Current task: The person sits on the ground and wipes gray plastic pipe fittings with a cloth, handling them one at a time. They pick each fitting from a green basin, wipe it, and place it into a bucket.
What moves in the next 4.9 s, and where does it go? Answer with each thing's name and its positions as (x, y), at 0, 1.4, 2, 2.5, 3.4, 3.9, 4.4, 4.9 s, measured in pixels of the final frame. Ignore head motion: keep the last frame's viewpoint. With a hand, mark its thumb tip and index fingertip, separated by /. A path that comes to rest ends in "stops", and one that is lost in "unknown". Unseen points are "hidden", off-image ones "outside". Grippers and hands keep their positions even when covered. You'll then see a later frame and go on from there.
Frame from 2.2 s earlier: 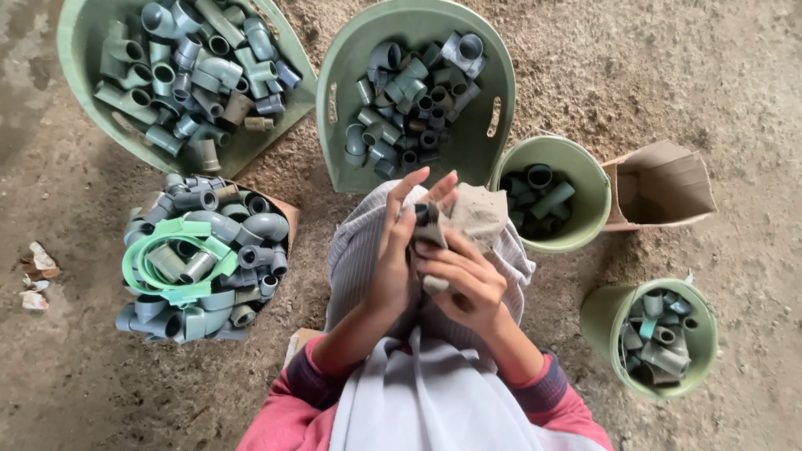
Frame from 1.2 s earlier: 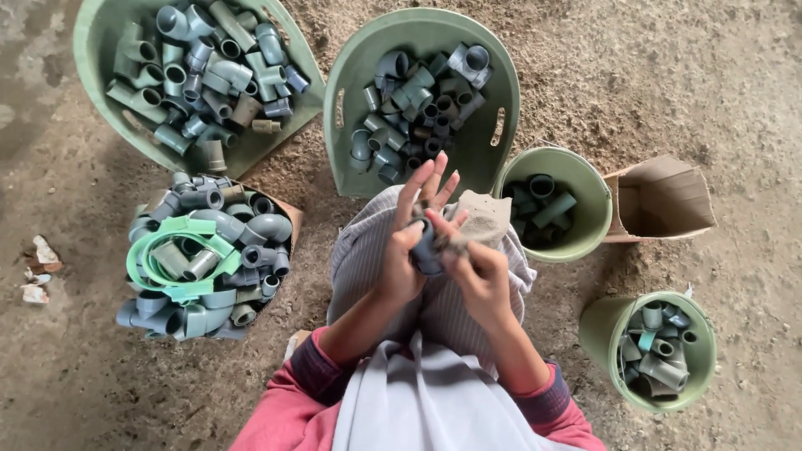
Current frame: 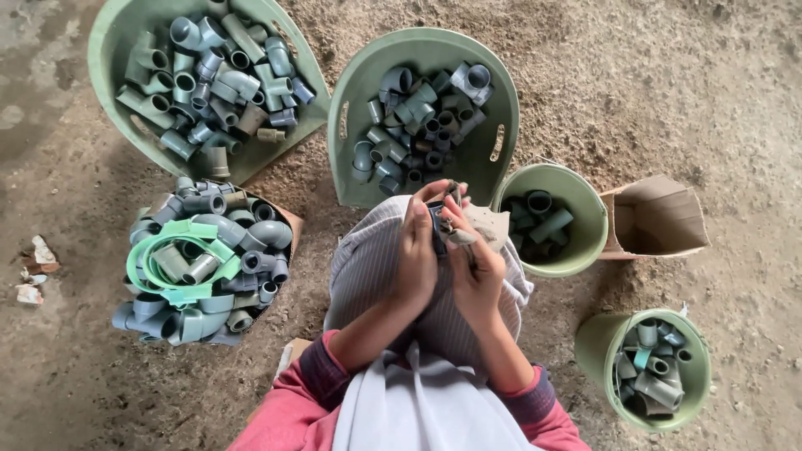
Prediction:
gray straight pipe fitting: (439, 227) (423, 222) (428, 240) (450, 234) (469, 227) (460, 221) (453, 210) (456, 212)
beige wiping cloth: (482, 227) (482, 229) (461, 243) (480, 237) (483, 248) (511, 226) (466, 231) (462, 232)
left hand: (416, 201)/(439, 182) (386, 208)/(451, 182) (383, 238)/(417, 190) (429, 241)/(448, 196) (447, 236)/(444, 206) (454, 247)/(442, 216) (441, 242)/(421, 215) (446, 244)/(438, 240)
right hand: (453, 234)/(446, 211) (444, 249)/(441, 232) (435, 270)/(464, 224) (449, 263)/(487, 201) (461, 250)/(523, 200) (536, 216)/(546, 183) (455, 261)/(463, 229) (455, 258)/(462, 227)

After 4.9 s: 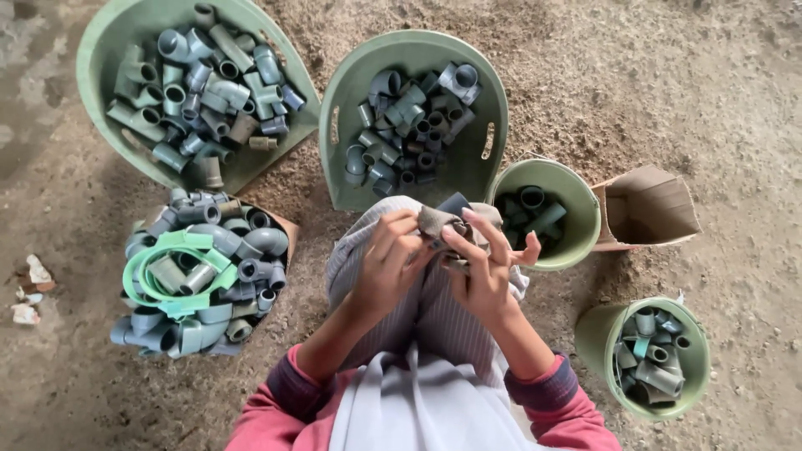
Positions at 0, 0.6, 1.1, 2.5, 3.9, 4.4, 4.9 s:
gray straight pipe fitting: (449, 209) (452, 223) (425, 207) (437, 209) (443, 209) (485, 240) (498, 235)
beige wiping cloth: (455, 229) (479, 210) (460, 225) (462, 231) (489, 224) (481, 216) (473, 214)
left hand: (439, 242)/(432, 237) (426, 246)/(438, 245) (416, 234)/(398, 217) (404, 219)/(423, 222) (430, 232)/(405, 178) (475, 267)/(461, 190) (470, 251)/(457, 246)
right hand: (449, 255)/(455, 224) (481, 220)/(477, 197) (445, 263)/(444, 234) (460, 252)/(457, 212) (468, 225)/(469, 218) (493, 251)/(496, 245) (506, 250)/(508, 248)

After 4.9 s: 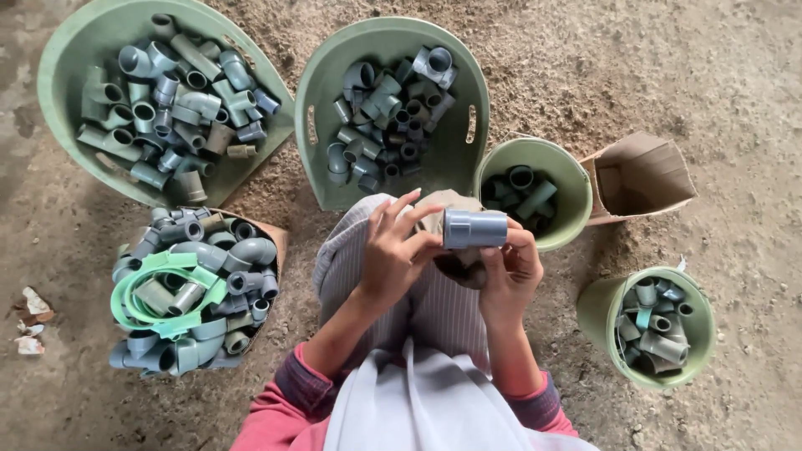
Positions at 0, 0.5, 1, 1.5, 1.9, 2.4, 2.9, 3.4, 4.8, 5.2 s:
gray straight pipe fitting: (475, 229) (428, 233) (399, 234) (390, 255) (393, 227) (378, 240) (377, 255) (374, 257) hidden hidden
beige wiping cloth: (449, 207) (449, 207) (471, 227) (423, 224) (432, 228) (418, 215) (424, 216) (429, 217) stops
left hand: (450, 248)/(436, 243) (351, 234)/(400, 183) (324, 200)/(358, 178) (379, 202)/(374, 183) (360, 195)/(355, 180) (357, 206)/(339, 177) (359, 246)/(346, 194) (323, 277)/(371, 201) (518, 203)/(528, 194) (399, 142)/(419, 150)
right hand: (482, 245)/(486, 242) (440, 252)/(461, 216) (477, 240)/(515, 218) (414, 251)/(397, 238) (448, 237)/(434, 228) (386, 234)/(369, 204) (392, 228)/(383, 237) (400, 228)/(384, 244) (497, 178)/(499, 170) (426, 138)/(419, 120)

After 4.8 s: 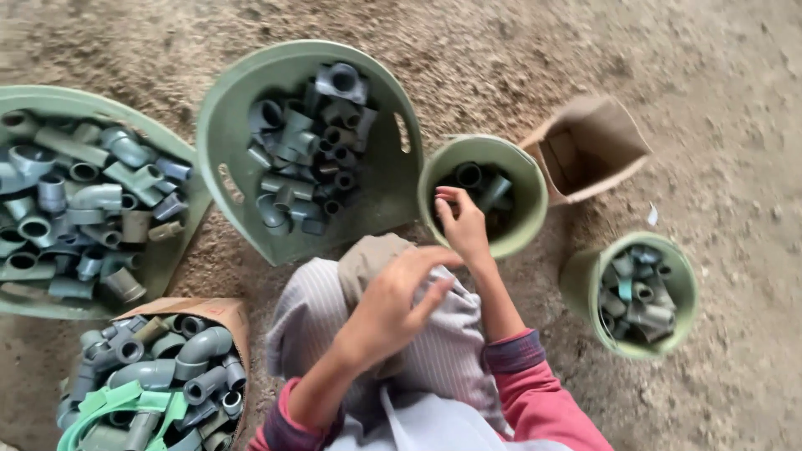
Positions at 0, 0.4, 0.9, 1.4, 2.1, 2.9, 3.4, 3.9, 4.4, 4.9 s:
gray straight pipe fitting: hidden (340, 157) (325, 199) (274, 378) (315, 385) (314, 406) (323, 390) (338, 362) (360, 368) (349, 363)
beige wiping cloth: (371, 267) (371, 267) (371, 267) (376, 324) (350, 316) (356, 307) (370, 288) (372, 295) (381, 280) (385, 281)
left hand: (449, 280)/(460, 260) (296, 246)/(325, 242) (274, 283)/(276, 254) (280, 420)/(252, 384) (327, 406)/(283, 382) (330, 427)/(301, 399) (325, 412)/(300, 394) (345, 400)/(314, 366) (358, 400)/(336, 372) (340, 386)/(330, 356)
right hand: (440, 201)/(440, 190) (357, 167)/(344, 150) (341, 203)/(336, 191) (351, 411)/(368, 378) (337, 377)/(316, 382) (341, 376)/(331, 375) (371, 309)/(366, 313) (376, 372)/(383, 340) (401, 329)/(413, 293) (381, 356)/(400, 314)

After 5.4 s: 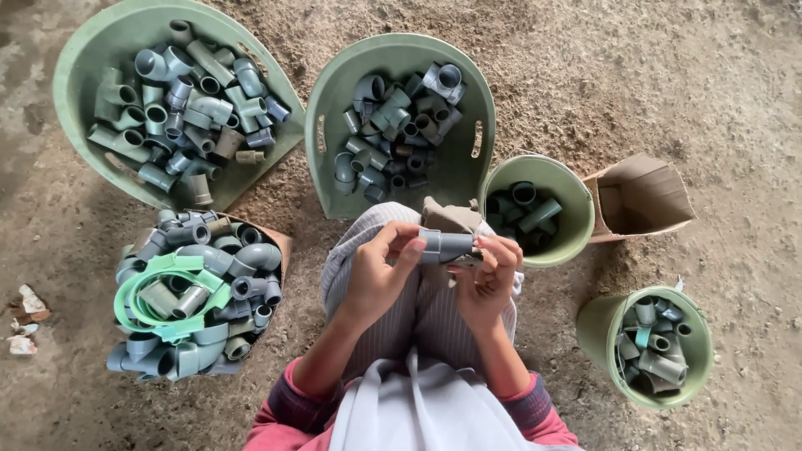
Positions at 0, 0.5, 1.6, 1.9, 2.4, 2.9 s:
gray straight pipe fitting: (445, 247) (453, 246) (403, 223) (415, 244) (423, 239) (428, 231)
left hand: (422, 240)/(424, 230) (432, 265)/(431, 221) (390, 247)/(393, 206) (385, 230)/(409, 231) (399, 220)/(414, 214) (421, 234)/(413, 206)
right hand: (452, 264)/(485, 239) (456, 266)/(492, 239) (466, 251)/(491, 215) (438, 261)/(456, 235) (426, 262)/(460, 204) (440, 249)/(471, 210)

